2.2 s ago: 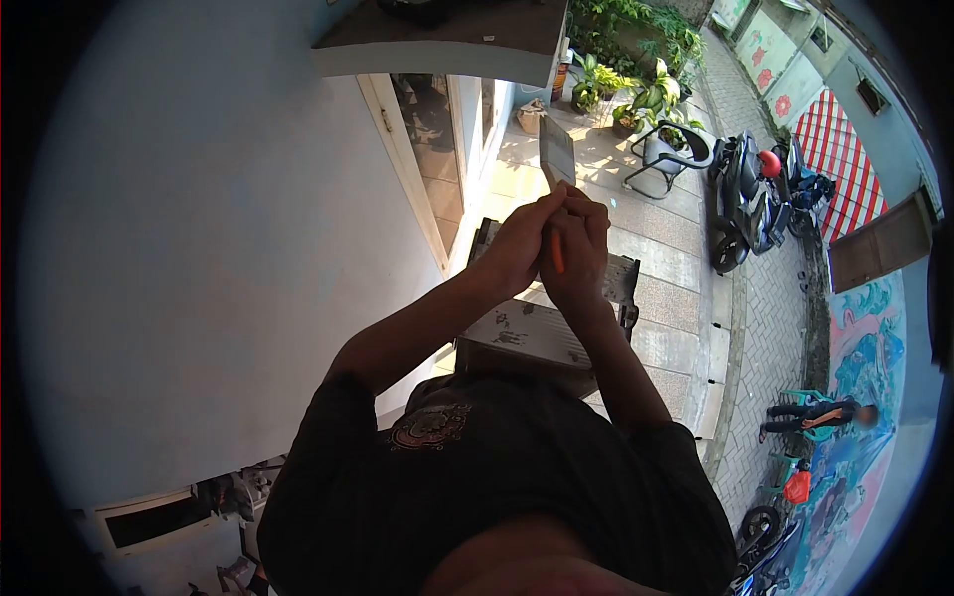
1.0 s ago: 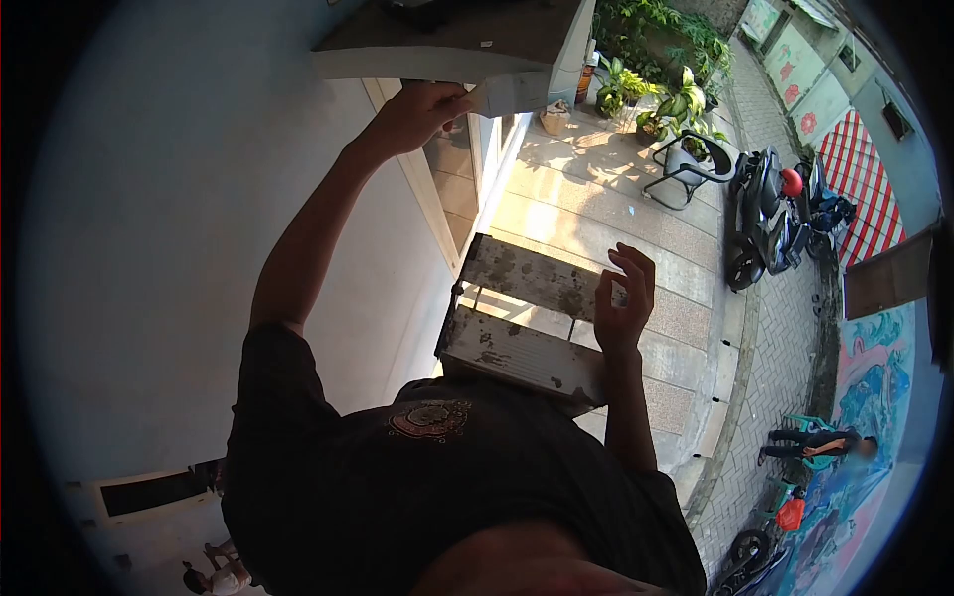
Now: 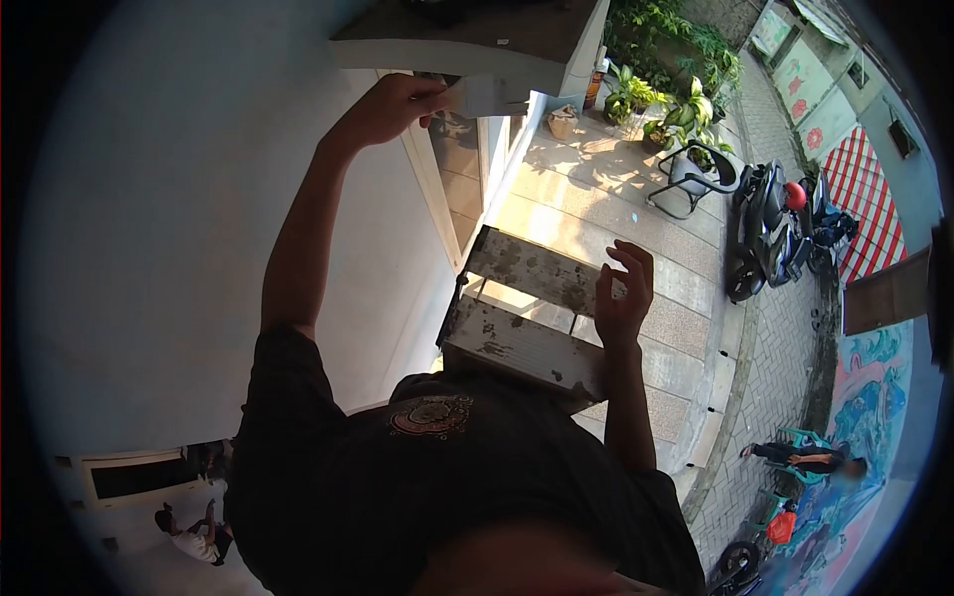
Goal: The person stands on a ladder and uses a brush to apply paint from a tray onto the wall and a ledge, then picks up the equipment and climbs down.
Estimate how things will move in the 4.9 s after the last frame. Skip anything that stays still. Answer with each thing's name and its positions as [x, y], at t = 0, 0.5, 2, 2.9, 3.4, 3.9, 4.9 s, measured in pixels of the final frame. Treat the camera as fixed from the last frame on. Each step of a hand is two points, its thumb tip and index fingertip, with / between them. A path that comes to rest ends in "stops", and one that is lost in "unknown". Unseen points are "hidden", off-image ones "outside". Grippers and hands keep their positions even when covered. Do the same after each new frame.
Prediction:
paintbrush with orange-tipped handle: [455, 98] [446, 77] [471, 92] [328, 78] [318, 100] [474, 204] [572, 266]
left hand: [444, 101]/[446, 105] [431, 82]/[430, 87] [460, 95]/[456, 99] [321, 87]/[314, 91] [311, 110]/[305, 109] [455, 220]/[471, 213] [569, 283]/[566, 272]

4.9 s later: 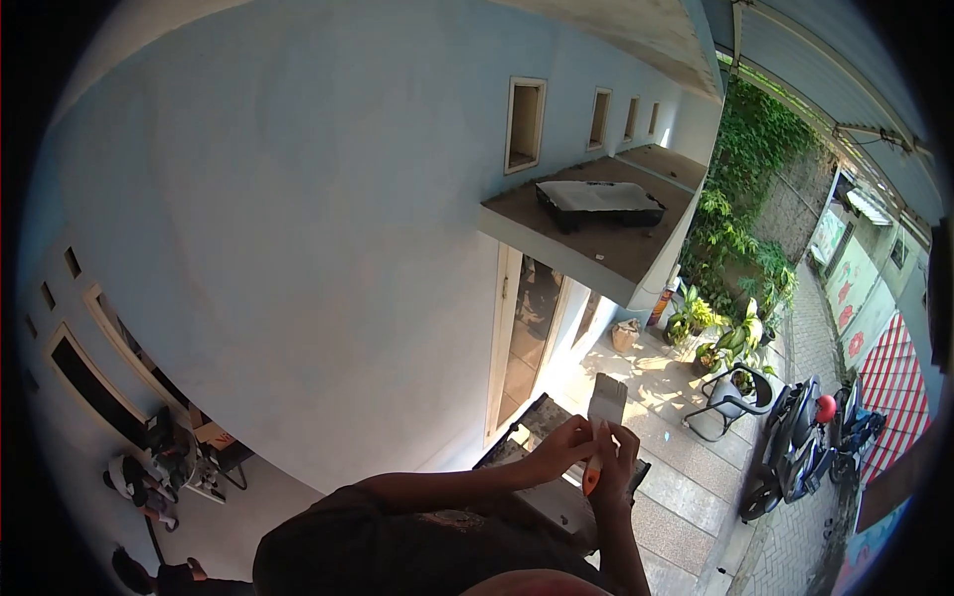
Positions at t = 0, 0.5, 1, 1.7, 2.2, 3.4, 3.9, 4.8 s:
paintbrush with orange-tipped handle: [602, 429] [619, 291] [525, 40] [488, 74] [483, 244] [668, 427] [667, 281] [595, 199]
left hand: [596, 443]/[596, 435] [544, 462]/[550, 447] [535, 451]/[546, 441] [530, 426]/[547, 430] [523, 426]/[547, 429] [553, 457]/[564, 443] stops
right hand: [589, 448]/[600, 423] [625, 309]/[630, 294] [529, 40]/[527, 32] [495, 81]/[490, 71] [485, 252]/[477, 246] [678, 448]/[680, 437] [686, 305]/[687, 295] [601, 205]/[601, 196]

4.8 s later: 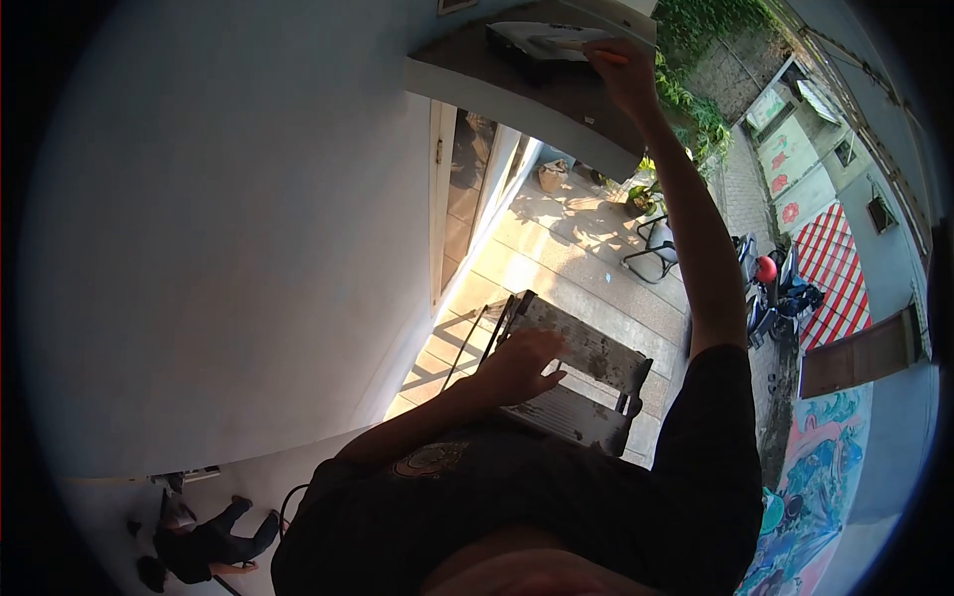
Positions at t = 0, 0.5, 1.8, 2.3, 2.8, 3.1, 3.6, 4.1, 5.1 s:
right hand: [589, 56]/[589, 44] [589, 73]/[588, 57] [631, 105]/[649, 65] [657, 348]/[681, 326] [631, 343]/[638, 331] [636, 338]/[629, 332] stops

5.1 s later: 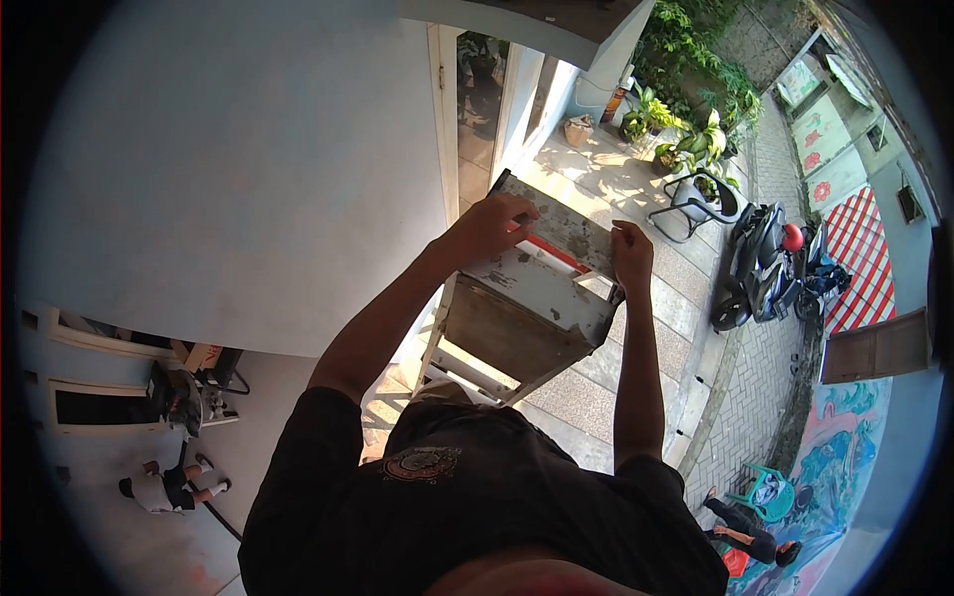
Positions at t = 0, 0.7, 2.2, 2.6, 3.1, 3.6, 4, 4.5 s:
left hand: [527, 227]/[531, 217] [526, 232]/[528, 222] [477, 246]/[490, 208] [477, 243]/[480, 203] stops
right hand: [615, 230]/[615, 224] [616, 233]/[616, 226] [620, 233]/[619, 229] [561, 188]/[564, 192] [560, 186]/[565, 199] [573, 188]/[576, 187] [567, 186]/[582, 203] [551, 186]/[557, 203]

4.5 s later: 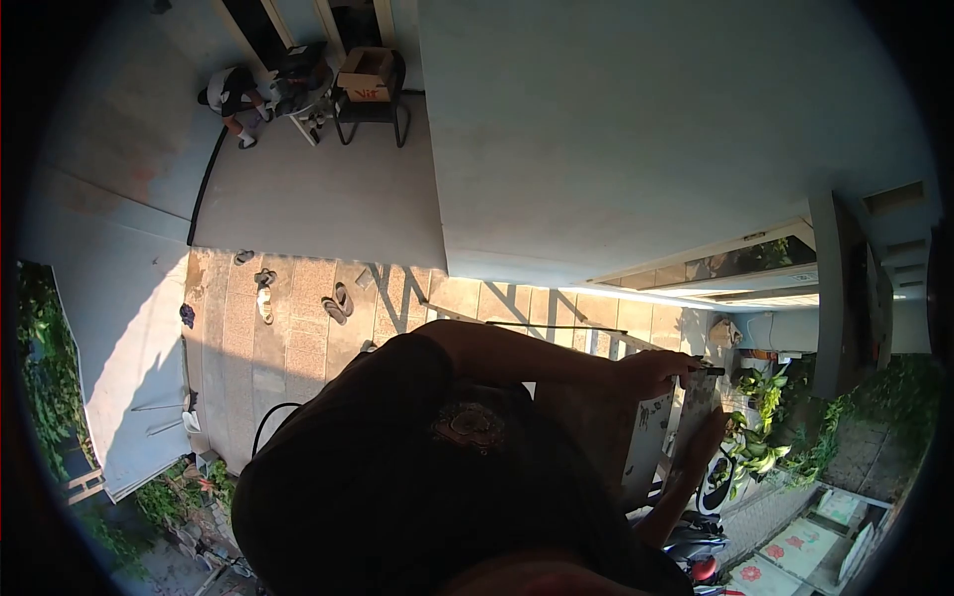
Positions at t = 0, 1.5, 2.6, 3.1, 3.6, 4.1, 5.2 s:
paintbrush with orange-tipped handle: [879, 333] [879, 333] [879, 333] [880, 355] [879, 358] [884, 368] [869, 426]
black paint tray with pale paint: [872, 312] [872, 312] [877, 325] [876, 331] [875, 333] [879, 343] [868, 390]
left hand: [663, 379]/[700, 366] [867, 265]/[859, 265] [877, 282]/[870, 284] [875, 287]/[866, 293] [874, 285]/[864, 292] [879, 292]/[869, 297] [866, 313]/[848, 319]

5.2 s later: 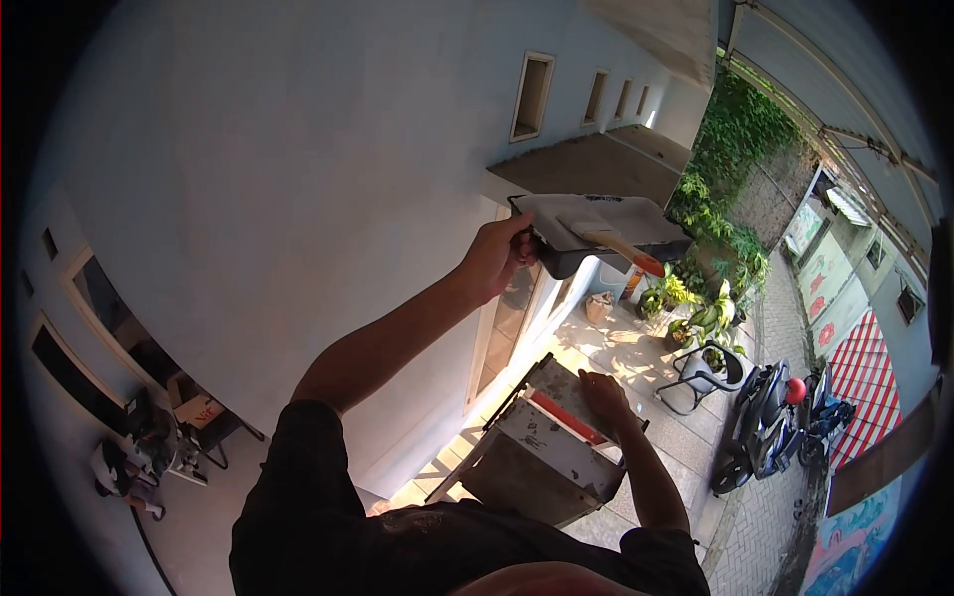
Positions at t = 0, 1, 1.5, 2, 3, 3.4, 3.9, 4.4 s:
paintbrush with orange-tipped handle: [611, 243] [571, 370] [564, 377] [572, 387] [574, 424] [575, 443] [581, 457] [582, 455]
black paint tray with pale paint: [599, 228] [575, 348] [562, 353] [563, 366] [563, 394] [561, 410] stops
left hand: [528, 212]/[519, 235] [482, 339]/[484, 365] [467, 369]/[459, 403] [478, 390]/[480, 418] [500, 428]/[498, 456] [512, 452]/[511, 475] [529, 473]/[524, 490] [529, 476]/[526, 487]
right hand: [582, 372]/[585, 386] [583, 389]/[586, 382] [596, 398]/[600, 378] [622, 375]/[628, 361] [656, 358]/[627, 359] [648, 353]/[624, 366] stops

